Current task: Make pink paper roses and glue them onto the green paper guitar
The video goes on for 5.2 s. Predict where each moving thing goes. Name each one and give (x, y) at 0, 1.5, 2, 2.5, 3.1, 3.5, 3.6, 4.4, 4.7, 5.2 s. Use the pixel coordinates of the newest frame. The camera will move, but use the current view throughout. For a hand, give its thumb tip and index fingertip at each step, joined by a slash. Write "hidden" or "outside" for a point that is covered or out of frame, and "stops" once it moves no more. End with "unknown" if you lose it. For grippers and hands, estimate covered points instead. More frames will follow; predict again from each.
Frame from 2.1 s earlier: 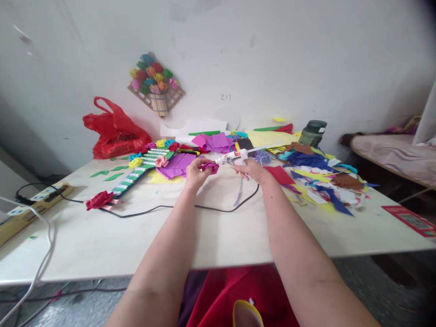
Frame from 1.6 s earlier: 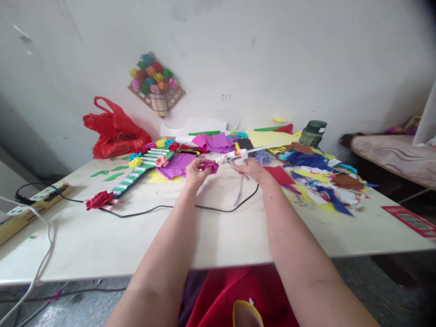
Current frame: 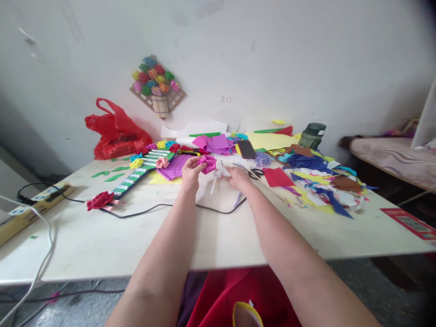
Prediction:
magenta paper rose: (208, 163) (213, 168) (212, 169) (214, 171) (213, 170) (213, 171) (214, 171) (213, 172) (211, 175) (214, 169)
left hand: (206, 163)/(200, 159) (211, 167)/(208, 163) (213, 169)/(209, 164) (215, 169)/(211, 165) (214, 168)/(209, 165) (214, 169)/(209, 166) (213, 169)/(209, 167) (213, 169)/(208, 167) (213, 169)/(208, 168) (196, 158)/(198, 162)
right hand: (227, 177)/(225, 168) (221, 168)/(212, 162) (218, 169)/(212, 162) (217, 172)/(213, 160) (218, 177)/(210, 162) (217, 178)/(210, 162) (217, 178)/(209, 163) (216, 178)/(208, 163) (216, 180)/(205, 165) (217, 174)/(212, 160)

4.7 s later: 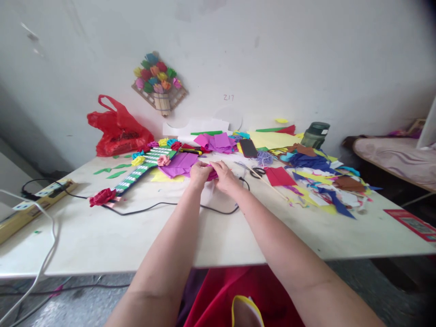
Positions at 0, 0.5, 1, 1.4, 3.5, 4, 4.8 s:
magenta paper rose: (213, 174) (216, 167) (216, 163) (222, 159) (202, 171) stops
green paper guitar with roses: (150, 161) (150, 161) (150, 161) (150, 161) hidden (146, 159) (163, 140)
left hand: (215, 168)/(210, 166) (198, 156)/(200, 160) (191, 155)/(193, 152) (200, 158)/(201, 164) unknown
right hand: (218, 178)/(207, 163) (219, 173)/(214, 158) (217, 170)/(217, 155) (221, 166)/(223, 152) (216, 162)/(212, 155) (206, 168)/(200, 161) (203, 170)/(196, 167)

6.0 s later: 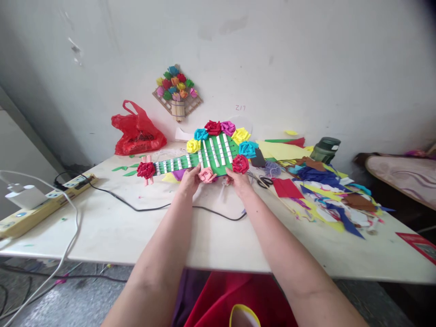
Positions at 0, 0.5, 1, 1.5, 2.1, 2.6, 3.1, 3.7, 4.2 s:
white hot glue gun: (228, 180) (228, 180) (228, 180) (228, 180) (228, 180) (234, 180) (244, 169) (241, 167) (241, 167)
green paper guitar with roses: (208, 155) (208, 155) (208, 156) (199, 153) (197, 154) (190, 154) (189, 154) (195, 155) (198, 155)
left hand: (202, 165)/(201, 165) (201, 162)/(203, 165) (203, 162)/(205, 165) (195, 161)/(197, 164) (195, 164)/(195, 165) (190, 163)/(190, 164) (189, 163)/(189, 165) (193, 163)/(192, 165) (195, 164)/(193, 166)
right hand: (225, 168)/(229, 172) (221, 171)/(223, 174) (214, 175)/(216, 171) (235, 161)/(238, 168) (242, 178)/(242, 173) (237, 183)/(238, 179) (241, 177)/(242, 172) (234, 177)/(239, 177) (233, 176)/(236, 172)

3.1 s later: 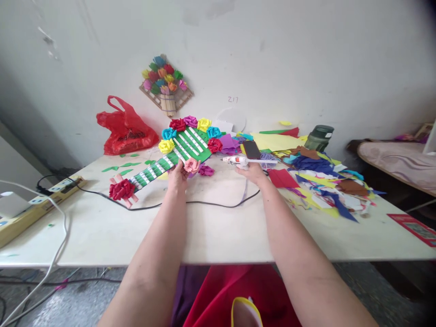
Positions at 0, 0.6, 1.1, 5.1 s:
green paper guitar with roses: (181, 150) (188, 150) stops

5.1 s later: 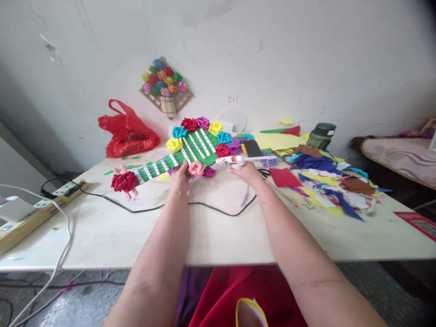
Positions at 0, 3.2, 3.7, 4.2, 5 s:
white hot glue gun: hidden (231, 162) hidden hidden (228, 172)
green paper guitar with roses: (190, 151) (192, 150) (190, 150) (182, 148) (178, 147)
left hand: (188, 160)/(186, 162) (189, 159)/(188, 161) (188, 159)/(186, 160) (181, 156)/(182, 159) (176, 156)/(179, 161)

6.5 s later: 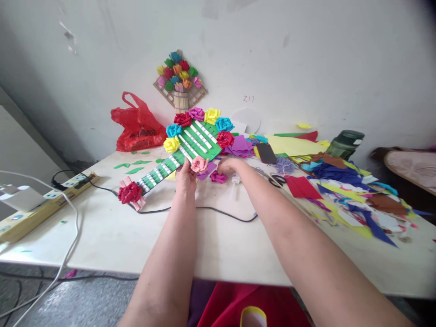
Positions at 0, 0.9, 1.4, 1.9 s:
green paper guitar with roses: (190, 146) (198, 148) (206, 148) (207, 148)
left hand: (188, 157)/(189, 159) (197, 158)/(195, 159) (203, 161)/(201, 162) (204, 161)/(202, 162)

